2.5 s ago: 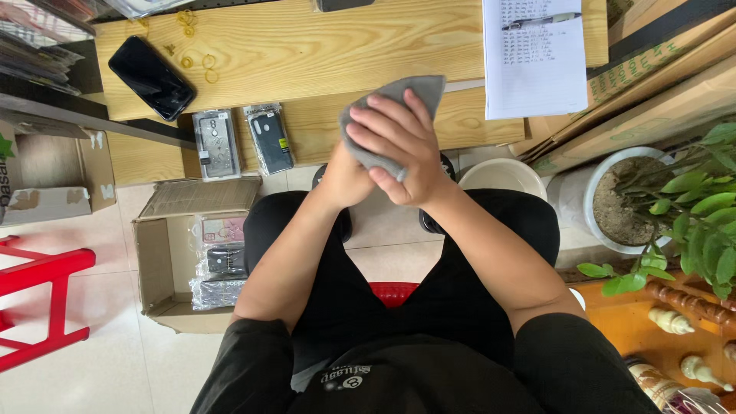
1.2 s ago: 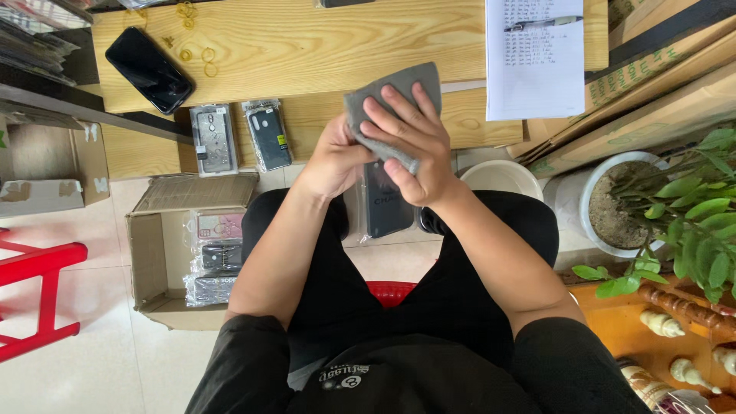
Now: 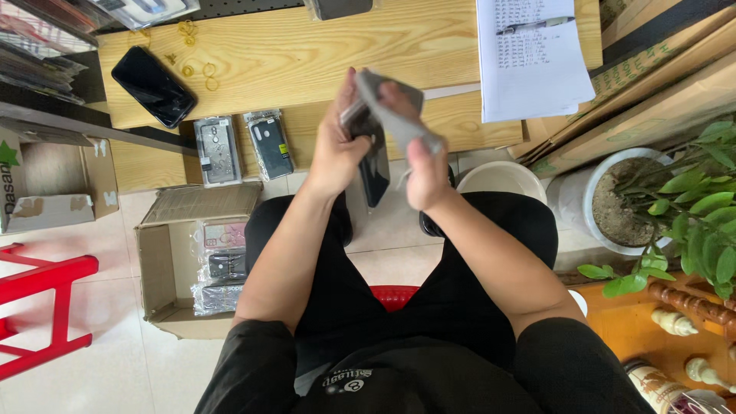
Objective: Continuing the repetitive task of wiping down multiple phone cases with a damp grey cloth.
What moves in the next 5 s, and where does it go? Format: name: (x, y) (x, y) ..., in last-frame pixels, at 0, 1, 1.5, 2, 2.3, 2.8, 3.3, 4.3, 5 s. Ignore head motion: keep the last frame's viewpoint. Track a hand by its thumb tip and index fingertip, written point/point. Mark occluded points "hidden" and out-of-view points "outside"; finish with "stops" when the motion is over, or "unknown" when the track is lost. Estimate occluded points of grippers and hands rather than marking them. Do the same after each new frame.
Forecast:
grey cloth: (393, 109) (433, 96) (389, 109) (414, 112) (373, 99) (373, 121) (361, 132) (405, 99) (409, 112)
black phone case in clear zip bag: (369, 155) (378, 147) (357, 112) (341, 103) (349, 100) (364, 96) (343, 81) (386, 174) (396, 131)
left hand: (370, 148)/(351, 76) (348, 111)/(364, 82) (305, 108)/(319, 64) (264, 92)/(264, 48) (342, 104)/(371, 86) (308, 99)/(348, 76) (327, 112)/(333, 76) (380, 146)/(403, 99) (405, 154)/(390, 84)
right hand: (413, 144)/(382, 107) (448, 95)/(450, 98) (379, 134)/(392, 89) (425, 107)/(408, 113) (361, 154)/(348, 102) (357, 168)/(344, 127) (360, 179)/(344, 139) (384, 154)/(378, 100) (438, 133)/(399, 94)

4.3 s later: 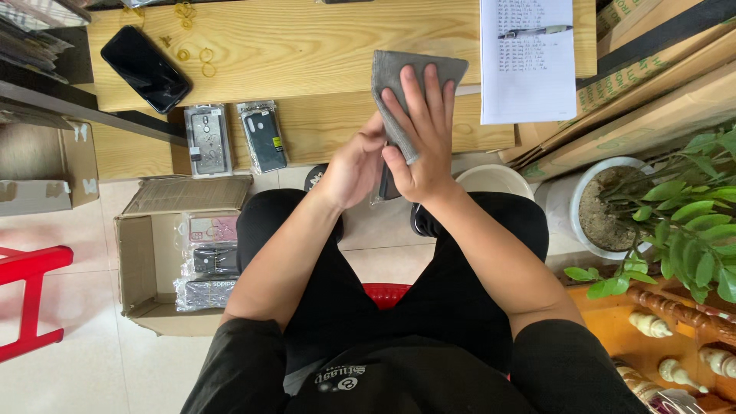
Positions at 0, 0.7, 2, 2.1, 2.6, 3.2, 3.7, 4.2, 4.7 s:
grey cloth: (414, 98) (417, 111) (380, 139) (376, 142) (384, 177) (420, 97) (411, 130) stops
black phone case in clear zip bag: (390, 173) (400, 130) (378, 102) (370, 96) (317, 71) (390, 115) (341, 72) (327, 85) (322, 87)
left hand: (385, 144)/(410, 98) (409, 153)/(397, 83) (348, 105)/(357, 55) (344, 98)/(346, 51) (275, 68)/(281, 36) (391, 134)/(374, 81) (330, 101)/(311, 64) (358, 110)/(353, 97) (356, 110)/(347, 97)
right hand: (390, 152)/(386, 98) (446, 133)/(406, 94) (365, 186)/(345, 155) (362, 190)/(341, 164) (395, 170)/(362, 164) (413, 128)/(425, 76) (430, 120)/(419, 117) (407, 131)/(392, 119) (407, 130)/(405, 101)

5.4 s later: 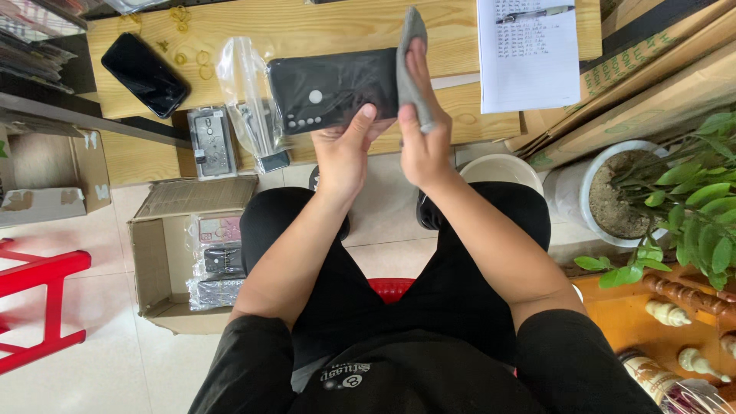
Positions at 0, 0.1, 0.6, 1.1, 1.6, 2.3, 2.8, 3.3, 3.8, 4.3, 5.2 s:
grey cloth: (412, 71) (396, 85) (399, 116) (398, 120) (394, 132) (404, 115) (394, 109) (441, 97) (350, 137) (427, 62) (368, 100)
black phone case in clear zip bag: (331, 91) (320, 88) (303, 79) (317, 83) (324, 82) (293, 76) (307, 80) (356, 82) (344, 87) (401, 156) (348, 78)
left hand: (373, 113)/(370, 106) (362, 108)/(365, 109) (340, 90)/(334, 83) (355, 100)/(355, 97) (343, 103)/(348, 112) (326, 89)/(328, 99) (343, 102)/(336, 96) (378, 121)/(368, 98) (301, 103)/(373, 74) (411, 179)/(420, 126) (315, 71)/(351, 51)
right hand: (405, 109)/(411, 62) (388, 124)/(390, 80) (434, 95)/(408, 90) (391, 108)/(394, 102) (380, 128)/(395, 119) (426, 90)/(420, 92) (393, 129)/(383, 103) (424, 92)/(426, 75) (346, 208)/(321, 165) (414, 114)/(411, 62) (359, 150)/(355, 97)

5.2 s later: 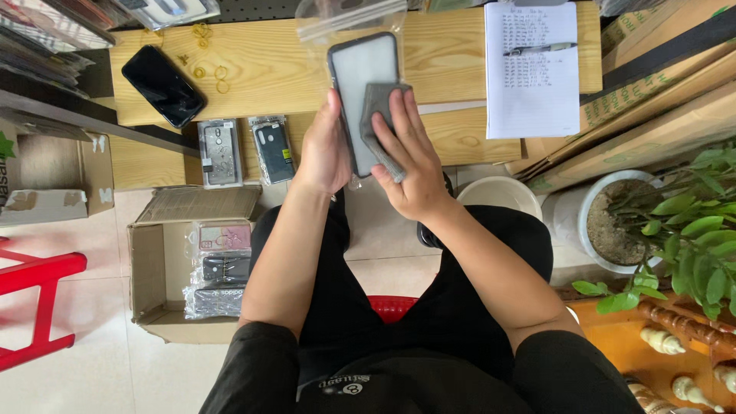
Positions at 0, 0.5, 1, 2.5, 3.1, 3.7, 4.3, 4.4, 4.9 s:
grey cloth: (385, 124) (459, 84) (367, 150) (391, 125) (450, 88) (370, 161) (414, 123) (435, 107) (404, 136)
black phone case in clear zip bag: (366, 101) (405, 145) (362, 88) (342, 94) (406, 135) (364, 95) (423, 99) (415, 165) hidden
left hand: (335, 94)/(369, 76) (380, 128)/(403, 115) (301, 92)/(386, 84) (317, 88)/(362, 75) (388, 138)/(402, 105) (325, 90)/(383, 88) (391, 130)/(417, 121) (414, 144)/(430, 119) (414, 163)/(422, 137)
right hand: (374, 170)/(372, 120) (472, 100)/(453, 53) (347, 207)/(337, 155) (374, 173)/(377, 121) (441, 122)/(450, 73) (362, 224)/(343, 173) (391, 179)/(389, 114) (415, 163)/(416, 95) (391, 207)/(364, 148)

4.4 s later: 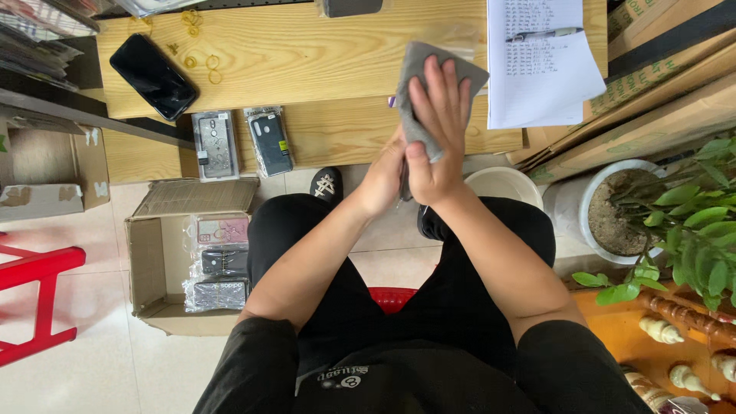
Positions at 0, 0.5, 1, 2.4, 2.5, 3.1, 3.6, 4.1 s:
grey cloth: (435, 94) (402, 126) (414, 117) (417, 102) (424, 102) (433, 104) (410, 115) (412, 107)
black phone case in clear zip bag: (414, 155) hidden hidden (386, 163) (389, 163) (389, 181) (380, 190) (378, 191)
left hand: (412, 134)/(429, 107) (413, 153)/(421, 127) (390, 152)/(403, 157) (393, 156)/(404, 88) (394, 156)/(405, 92) (396, 159)/(403, 82) (374, 173)/(393, 127) (339, 155)/(381, 114)
right hand: (413, 154)/(414, 83) (389, 200)/(361, 139) (399, 169)/(380, 122) (418, 131)/(422, 85) (424, 124)/(430, 81) (419, 157)/(410, 110) (402, 166)/(375, 126) (419, 160)/(389, 125)

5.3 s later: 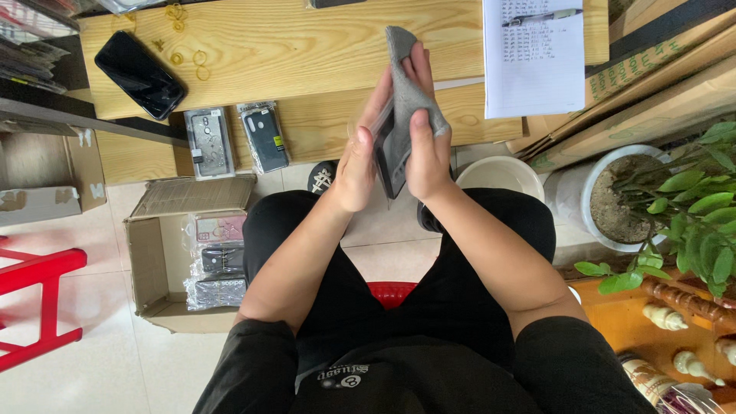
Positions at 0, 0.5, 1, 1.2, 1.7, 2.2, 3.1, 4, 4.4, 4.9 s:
grey cloth: (407, 98) (417, 81) (395, 78) (426, 73) (392, 98) (368, 88) (356, 108) (404, 119) (375, 77) (392, 74)
black phone case in clear zip bag: (389, 149) (375, 130) (387, 160) (398, 149) (342, 110) (345, 99) (349, 77) (281, 56) (363, 101) (348, 77)
left hand: (364, 135)/(392, 76) (345, 107)/(364, 55) (360, 135)/(397, 84) (415, 169)/(403, 84) (281, 79)/(288, 31) (331, 86)/(369, 50) (302, 80)/(339, 36) (200, 69)/(209, 17) (352, 102)/(379, 68) (294, 89)/(318, 35)
right hand: (421, 119)/(413, 66) (433, 126)/(407, 66) (396, 118)/(393, 65) (428, 99)/(435, 45) (388, 117)/(397, 137) (360, 156)/(344, 92) (349, 170)/(324, 130) (425, 109)/(383, 119) (399, 133)/(359, 80) (370, 122)/(372, 70)

